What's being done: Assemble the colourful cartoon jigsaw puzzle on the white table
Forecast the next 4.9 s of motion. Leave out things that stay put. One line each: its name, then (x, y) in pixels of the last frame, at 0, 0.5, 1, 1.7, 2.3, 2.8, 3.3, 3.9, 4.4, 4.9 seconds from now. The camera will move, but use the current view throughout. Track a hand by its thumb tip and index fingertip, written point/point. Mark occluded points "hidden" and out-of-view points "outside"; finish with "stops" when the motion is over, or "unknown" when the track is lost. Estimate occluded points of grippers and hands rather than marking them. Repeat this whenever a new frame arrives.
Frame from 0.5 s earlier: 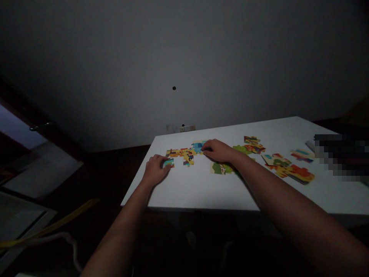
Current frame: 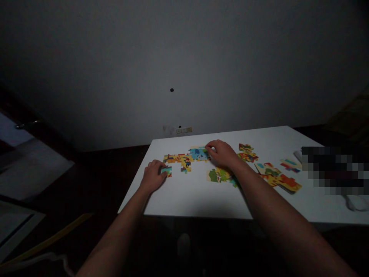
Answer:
teal corner puzzle piece with red and orange edge: (167, 171) (166, 170) (167, 170) (170, 176) (168, 172) (168, 175) (165, 176) (166, 177) (171, 179) (165, 185)
teal and green edge puzzle piece: (235, 182) (235, 182) (239, 178) (246, 181) (245, 186) (201, 184) (172, 176) (173, 177) (177, 181) (176, 186)
left hand: (165, 173)/(166, 168) (170, 169)/(166, 169) (169, 168)/(166, 169) (166, 188)/(168, 178) (164, 188)/(169, 180) (163, 188)/(167, 179) (163, 188)/(165, 180) (164, 189)/(167, 179) (167, 192)/(172, 181) (171, 204)/(173, 190)
right hand: (208, 148)/(205, 150) (265, 125)/(281, 143) (236, 183)/(240, 171) (246, 181)/(246, 173) (249, 180)/(249, 177) (205, 180)/(207, 177) (175, 175)/(174, 171) (174, 175)/(176, 172) (185, 186)/(183, 173) (195, 192)/(189, 174)

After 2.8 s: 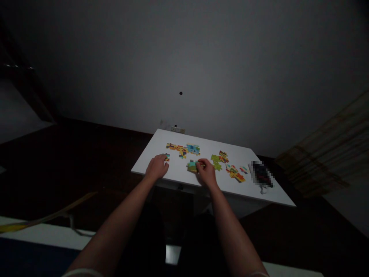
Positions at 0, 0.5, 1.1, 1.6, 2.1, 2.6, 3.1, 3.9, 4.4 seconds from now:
teal corner puzzle piece with red and orange edge: (167, 157) (164, 157) (164, 157) (169, 160) (166, 163) (167, 163) (169, 163) (161, 163) (161, 163)
teal and green edge puzzle piece: (192, 166) (170, 158) (170, 158) (174, 162) (174, 165) (175, 165) (177, 165) (170, 164) (170, 164)
left hand: (165, 163)/(168, 158) (165, 163)/(167, 159) (166, 164)/(168, 158) (168, 167)/(171, 161) (170, 174)/(172, 166) (170, 173)/(171, 166) (172, 179)/(173, 167) (170, 184)/(173, 174) (170, 185)/(174, 173)
right hand: (197, 163)/(197, 162) (175, 157)/(174, 154) (175, 157)/(175, 156) (181, 165)/(180, 158) (187, 170)/(185, 159) (185, 171)/(180, 166) (184, 170)/(181, 166) (205, 165)/(205, 159) (213, 163)/(215, 159)

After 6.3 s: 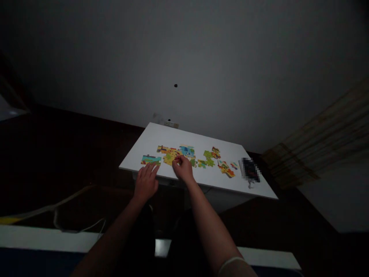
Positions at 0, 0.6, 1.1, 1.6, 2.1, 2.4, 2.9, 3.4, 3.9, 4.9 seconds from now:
yellow and lime puzzle piece: (170, 158) (203, 168) (212, 171) stops
right hand: (175, 161)/(175, 160) (209, 169)/(206, 167) (218, 172)/(215, 172) (218, 173)/(215, 172) (217, 175)/(215, 175) (217, 175)/(214, 175) (217, 174)/(215, 175) (216, 175)/(214, 175) (217, 157)/(217, 154) (215, 163)/(214, 158)

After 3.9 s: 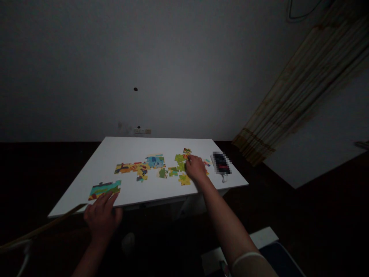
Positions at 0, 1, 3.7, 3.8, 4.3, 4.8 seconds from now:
yellow and blue patterned puzzle piece: hidden hidden (174, 172) (174, 172) (175, 169) (155, 181)
red and orange patterned puzzle piece: (188, 157) (185, 158) (181, 163) (187, 163) stops
left hand: (117, 204)/(116, 195) (118, 205)/(115, 197) (119, 205)/(118, 197) (119, 205)/(118, 197) (119, 206)/(119, 196) (116, 213)/(121, 194)
right hand: (188, 161)/(189, 157) (187, 169)/(186, 162) (181, 160)/(178, 158) (185, 158)/(182, 157) (175, 172)/(174, 164) (158, 177)/(157, 173)

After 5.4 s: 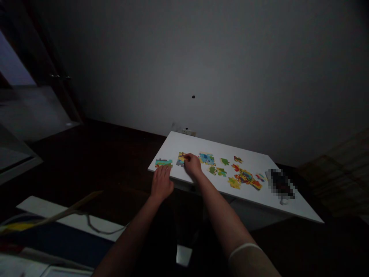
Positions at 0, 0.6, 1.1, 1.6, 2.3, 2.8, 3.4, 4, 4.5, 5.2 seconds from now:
teal corner puzzle piece with red and orange edge: (160, 163) (160, 163) (160, 163) (160, 163) (160, 163) (160, 163) (160, 163) (160, 163) (162, 165) (167, 169)
teal and green edge puzzle piece: (168, 163) (168, 163) (168, 163) (168, 163) (168, 163) (168, 163) (168, 163) (168, 163) (171, 165) (176, 172)
left hand: (169, 181)/(173, 167) (184, 169)/(183, 161) (184, 168)/(183, 160) (185, 167)/(182, 161) (185, 165)/(183, 156) (184, 165)/(183, 157) (185, 165)/(184, 157) (184, 164)/(184, 156) (170, 179)/(173, 170) (164, 178)/(171, 173)
right hand: (187, 161)/(183, 157) (206, 171)/(203, 166) (209, 172)/(206, 172) (210, 172)/(207, 172) (210, 172)/(210, 178) stops

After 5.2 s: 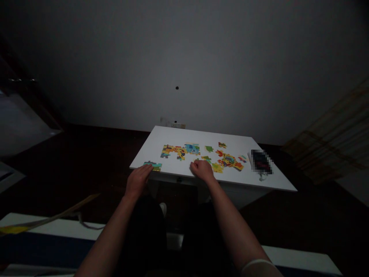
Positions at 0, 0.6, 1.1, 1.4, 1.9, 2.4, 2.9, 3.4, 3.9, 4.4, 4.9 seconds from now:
teal corner puzzle piece with red and orange edge: (148, 165) (163, 157) (162, 159) (164, 159) (165, 158) (164, 159) (164, 159) (165, 159) (165, 160) stops
teal and green edge puzzle piece: (157, 166) (170, 161) (170, 162) (172, 162) stops
left hand: (148, 174)/(155, 168) (161, 165)/(168, 161) (163, 169)/(169, 164) (165, 169)/(170, 165) (167, 169)/(171, 163) (170, 169)/(171, 159) (169, 169)/(170, 161) (170, 169)/(171, 160) (170, 170)/(171, 161) (175, 179)/(175, 164) (175, 182)/(177, 169)

